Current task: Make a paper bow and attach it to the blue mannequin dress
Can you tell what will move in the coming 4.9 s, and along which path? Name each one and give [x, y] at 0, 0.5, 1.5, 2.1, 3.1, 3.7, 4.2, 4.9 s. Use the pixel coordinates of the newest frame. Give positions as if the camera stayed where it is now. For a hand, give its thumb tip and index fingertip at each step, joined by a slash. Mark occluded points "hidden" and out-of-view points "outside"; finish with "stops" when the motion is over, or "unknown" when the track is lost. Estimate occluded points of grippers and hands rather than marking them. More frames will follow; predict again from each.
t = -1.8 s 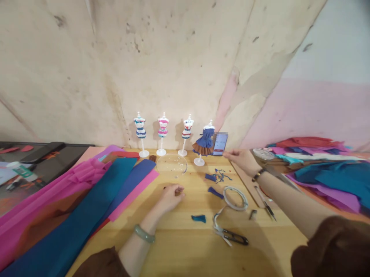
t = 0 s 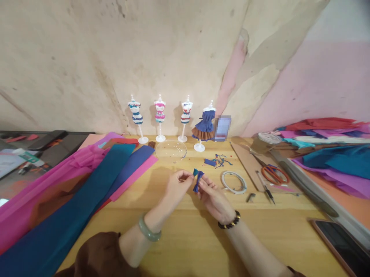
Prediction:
dark blue paper bow piece: [198, 182] [201, 179] [205, 182] [207, 183] [208, 185] [209, 184] stops
small teal paper piece: [195, 173] [200, 174] [205, 176] [205, 179] [207, 179] [207, 178] [205, 177] [204, 175]
left hand: [194, 177]/[194, 179] [195, 181]/[201, 181] [202, 181]/[203, 183] [206, 184]/[203, 186] [208, 184]/[205, 187] [209, 185]/[205, 186] stops
right hand: [199, 182]/[198, 176] [201, 182]/[203, 180] [205, 184]/[202, 172] [206, 185]/[201, 172] [207, 187]/[203, 174] [208, 187]/[204, 175] [208, 184]/[206, 183] [206, 183]/[205, 183]

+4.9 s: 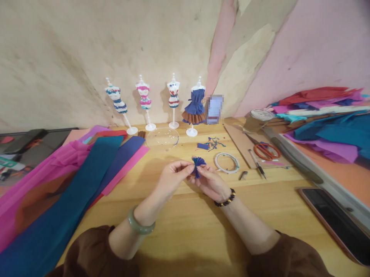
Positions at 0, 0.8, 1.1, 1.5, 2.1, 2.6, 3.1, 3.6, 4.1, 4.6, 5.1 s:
dark blue paper bow piece: [198, 166] [198, 165] [197, 165] [194, 164] [191, 168] [188, 168] [193, 167] [190, 168] [191, 169] [187, 169] [187, 166]
left hand: [197, 167]/[194, 169] [198, 166]/[194, 169] [198, 166]/[194, 168] [192, 170]/[191, 168] [185, 171]/[188, 169] [186, 171]/[191, 167] [185, 168]/[189, 167] [184, 168]/[190, 166] [183, 169]/[186, 170] [181, 169]/[184, 170] [188, 172]/[187, 162]
right hand: [197, 168]/[196, 167] [196, 168]/[196, 167] [195, 167]/[195, 165] [194, 168]/[194, 161] [191, 173]/[188, 156] [193, 169]/[189, 157] [193, 168]/[188, 158] [193, 169]/[188, 159] [190, 171]/[185, 166] [191, 170]/[186, 170] [192, 170]/[189, 169]

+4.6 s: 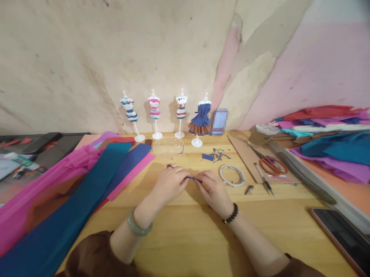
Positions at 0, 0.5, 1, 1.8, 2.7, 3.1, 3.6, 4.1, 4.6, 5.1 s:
dark blue paper bow piece: [193, 178] [192, 176] [191, 176] [190, 175] [187, 172] [188, 175] [190, 176] [213, 206] [222, 192] [222, 191]
black thread snips: hidden hidden hidden [231, 212] [231, 212] [219, 208] [228, 190] [232, 200] [252, 210] [262, 215]
left hand: [186, 178]/[189, 179] [193, 182]/[192, 172] [195, 179]/[192, 176] [190, 179]/[188, 176] [190, 174]/[188, 172] [190, 176]/[189, 177] [188, 179]/[191, 177] [215, 207]/[216, 210] [226, 194]/[220, 189] [226, 192]/[220, 190]
right hand: [196, 180]/[192, 179] [197, 179]/[194, 179] [195, 181]/[191, 178] [194, 181]/[191, 178] [210, 176]/[206, 166] [230, 215]/[218, 207] [237, 196]/[228, 188] [243, 209]/[233, 199] [250, 213]/[243, 205] [255, 215]/[248, 209]

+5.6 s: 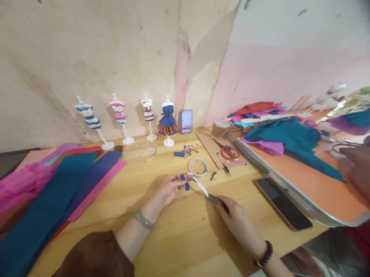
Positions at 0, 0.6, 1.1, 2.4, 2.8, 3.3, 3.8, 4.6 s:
dark blue paper bow piece: [185, 182] [187, 189] [188, 191] [187, 189] [187, 189] [186, 188] [183, 184] [148, 196]
black thread snips: [219, 202] hidden hidden [202, 213] stops
white tape roll with loose tail: [198, 167] [197, 167] [197, 168] [198, 170] [197, 169] [197, 169] [196, 173] [193, 176]
left hand: [188, 182]/[186, 180] [191, 189]/[185, 189] [193, 191]/[188, 192] [190, 188]/[187, 189] [191, 189]/[186, 190] [190, 189]/[185, 189] [184, 184]/[181, 182] [150, 197]/[148, 196]
right hand: [219, 203]/[214, 199] [197, 186]/[196, 189] [198, 187]/[197, 192] [198, 182]/[200, 190] [198, 190]/[197, 192] [198, 191]/[197, 194] [193, 201]/[194, 204] [170, 213]/[163, 213]

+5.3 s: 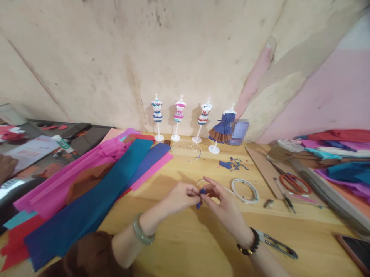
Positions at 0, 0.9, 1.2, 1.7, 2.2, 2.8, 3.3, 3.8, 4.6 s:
dark blue paper bow piece: [201, 197] [199, 185] [200, 193] [196, 191] [199, 194] [204, 198] [206, 202] [207, 201] [196, 191]
black thread snips: [277, 245] [242, 218] [233, 212] [218, 195] [219, 196] [221, 200] [223, 204] [224, 204] [227, 208]
left hand: [201, 201]/[202, 202] [195, 188]/[198, 189] [204, 194]/[199, 195] [197, 194]/[204, 195] [202, 196]/[201, 194] [205, 201]/[203, 199] [207, 205]/[204, 202] [207, 206]/[204, 203] [196, 190]/[196, 191]
right hand: [203, 193]/[202, 179] [271, 264]/[256, 232] [239, 213]/[227, 209] [216, 197]/[211, 191] [215, 197]/[213, 189] [215, 200]/[215, 192] [217, 204]/[215, 194] [218, 203]/[215, 195] [224, 207]/[222, 198]

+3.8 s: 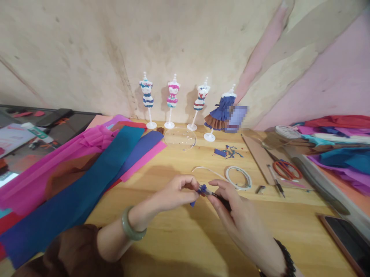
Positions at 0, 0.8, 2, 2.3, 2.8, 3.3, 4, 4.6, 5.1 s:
dark blue paper bow piece: [199, 192] [188, 183] [196, 192] [197, 193] [197, 195] [187, 179] [190, 180] [190, 179] [192, 177]
small teal paper piece: hidden [187, 176] [198, 188] [199, 191] [200, 192] [186, 172] [187, 173] [188, 173] [191, 175]
black thread snips: [217, 198] [219, 196] [215, 194] [215, 196] [216, 197] [221, 188] [217, 196] stops
left hand: [199, 197]/[196, 194] [188, 182]/[188, 182] [198, 194]/[193, 195] [197, 195]/[195, 196] [197, 198]/[196, 198] [188, 178]/[187, 177] [189, 178]/[186, 177] [191, 179]/[188, 178] [193, 180]/[193, 176]
right hand: [211, 195]/[208, 187] [216, 195]/[215, 186] [205, 192]/[204, 199] [205, 194]/[203, 200] [206, 194]/[204, 201] [216, 187]/[213, 190] [193, 184]/[199, 162] [195, 181]/[198, 162] [201, 184]/[201, 164]

